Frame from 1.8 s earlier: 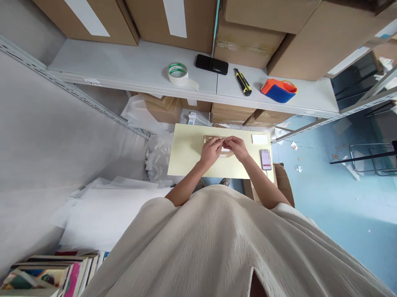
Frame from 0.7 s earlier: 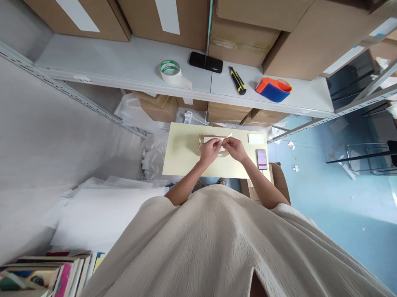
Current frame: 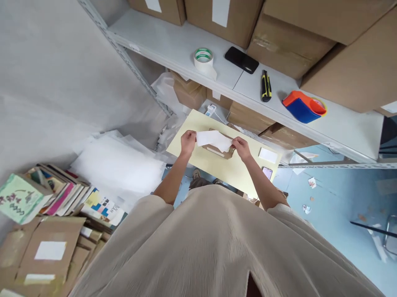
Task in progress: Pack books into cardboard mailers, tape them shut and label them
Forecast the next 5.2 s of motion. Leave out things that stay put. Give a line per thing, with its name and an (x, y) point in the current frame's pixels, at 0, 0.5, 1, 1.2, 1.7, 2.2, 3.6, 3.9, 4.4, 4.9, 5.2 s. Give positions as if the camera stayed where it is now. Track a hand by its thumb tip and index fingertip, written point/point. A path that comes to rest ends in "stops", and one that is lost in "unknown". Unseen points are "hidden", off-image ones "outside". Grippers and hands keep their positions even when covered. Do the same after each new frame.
white adhesive label: (220, 141) (211, 136) (167, 128) (153, 125) (146, 129) (180, 130) (221, 142) stops
white label backing paper: (203, 138) (168, 127) (134, 129) (130, 132) hidden hidden hidden hidden hidden hidden hidden
left hand: (196, 132)/(196, 136) (157, 128)/(159, 134) (128, 128)/(130, 133) (124, 128)/(127, 134) (138, 124)/(141, 130) (176, 124)/(177, 128) (209, 140)/(211, 137) (209, 142)/(212, 138) (212, 147)/(219, 139) (211, 153)/(219, 140) (208, 152)/(214, 137)
right hand: (231, 141)/(235, 144) (214, 132)/(219, 137) (169, 129)/(172, 130) (156, 126)/(158, 128) (149, 130)/(154, 130) (187, 133)/(187, 135) (228, 149)/(228, 151) (228, 150)/(227, 152) (222, 150)/(225, 142) (219, 155)/(225, 143) (224, 157)/(229, 145)

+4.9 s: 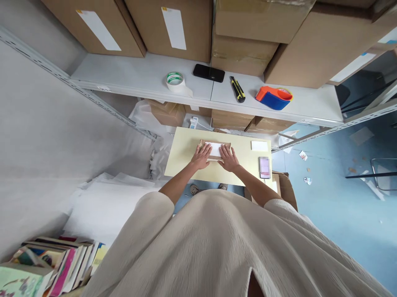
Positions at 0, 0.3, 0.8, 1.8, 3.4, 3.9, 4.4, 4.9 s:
small taped cardboard mailer: (215, 151) (215, 151) (214, 153) (282, 176) (275, 210) (262, 201) (260, 201) (260, 198)
white adhesive label: (215, 149) (215, 149) (214, 150) (282, 173) (275, 210) (263, 201) (260, 200) (260, 197)
left hand: (210, 162)/(213, 147) (207, 162)/(208, 146) (205, 158)/(203, 147) (260, 176)/(269, 162) (268, 218)/(267, 209) (264, 209)/(259, 204) (259, 204)/(259, 202) (259, 203)/(259, 201)
right hand: (218, 161)/(219, 148) (223, 162)/(223, 149) (224, 160)/(227, 149) (287, 194)/(301, 187) (277, 217)/(283, 214) (264, 204)/(268, 201) (257, 201)/(262, 202) (255, 199)/(256, 198)

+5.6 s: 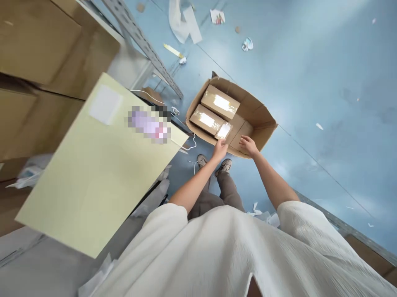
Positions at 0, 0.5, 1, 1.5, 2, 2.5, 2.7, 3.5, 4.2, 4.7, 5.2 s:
light green book with red characters: hidden hidden outside outside outside outside outside outside outside outside (69, 234)
left hand: (226, 146)/(226, 140) (192, 162)/(189, 153) (148, 215)/(142, 209) (134, 283)/(128, 280) outside outside outside outside outside outside (102, 233)/(101, 235)
right hand: (238, 138)/(239, 136) (209, 147)/(211, 142) (157, 182)/(163, 172) (101, 289)/(112, 262) outside outside outside outside outside (74, 296)/(70, 286) (102, 212)/(98, 203)

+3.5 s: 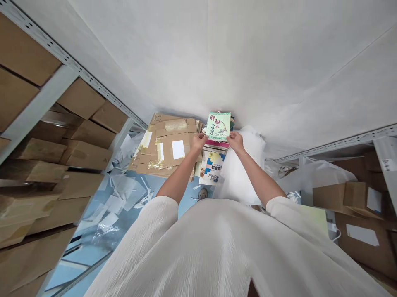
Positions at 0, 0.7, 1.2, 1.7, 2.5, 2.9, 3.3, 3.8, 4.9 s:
light green book with red characters: (218, 127) (255, 156) (293, 211) (308, 256) (306, 259) (307, 259) (307, 260) (320, 276) (304, 247)
left hand: (208, 136)/(206, 135) (242, 165)/(238, 160) (275, 209)/(273, 205) (288, 247)/(287, 244) (293, 251)/(296, 250) (292, 253)/(295, 251) (294, 256)/(298, 252) (317, 272)/(318, 272) (288, 238)/(290, 239)
right hand: (225, 137)/(228, 133) (258, 169)/(263, 168) (288, 224)/(291, 222) (296, 267)/(300, 268) (299, 271)/(297, 270) (300, 266)/(298, 265) (299, 265)/(297, 267) (312, 275)/(308, 275) (294, 249)/(292, 249)

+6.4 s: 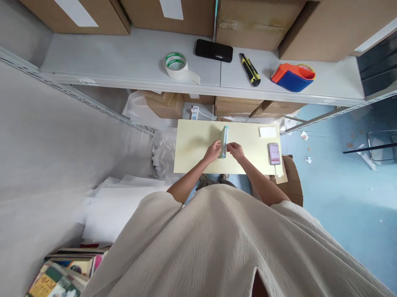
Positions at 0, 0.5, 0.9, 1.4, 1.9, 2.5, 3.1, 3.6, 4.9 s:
light green book with red characters: (224, 143) (208, 145) (208, 144) (193, 135) (188, 134) stops
orange and blue tape dispenser: (293, 78) (293, 78) (293, 78) (293, 78) (293, 78) (293, 78) (293, 78) (300, 87) (268, 149)
left hand: (219, 148)/(222, 141) (204, 151)/(204, 143) (203, 165)/(208, 154) (192, 158)/(193, 145) (187, 154)/(188, 142) (192, 151)/(194, 143) (220, 151)/(220, 143) (228, 158)/(227, 150) (226, 164)/(225, 157)
right hand: (225, 145)/(226, 146) (218, 153)/(219, 152) (212, 167)/(214, 154) (197, 159)/(199, 146) (194, 156)/(195, 143) (240, 135)/(239, 128) (294, 86)/(299, 69) (294, 99)/(295, 89) (258, 154)/(260, 150)

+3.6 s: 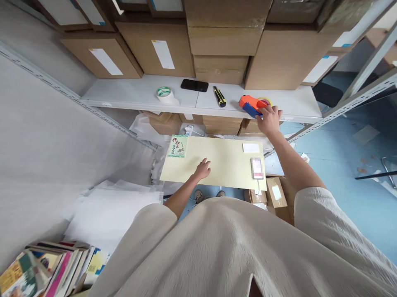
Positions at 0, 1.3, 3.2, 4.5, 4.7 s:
orange and blue tape dispenser: (254, 106) (244, 161) (246, 165) stops
left hand: (209, 169)/(211, 162) (208, 175)/(209, 168) (137, 230)/(138, 218) (139, 233)/(143, 224) (138, 230)/(141, 220)
right hand: (255, 116)/(256, 109) (240, 167)/(242, 164) (145, 199)/(147, 191) (139, 205)/(143, 203) (136, 204)/(141, 202)

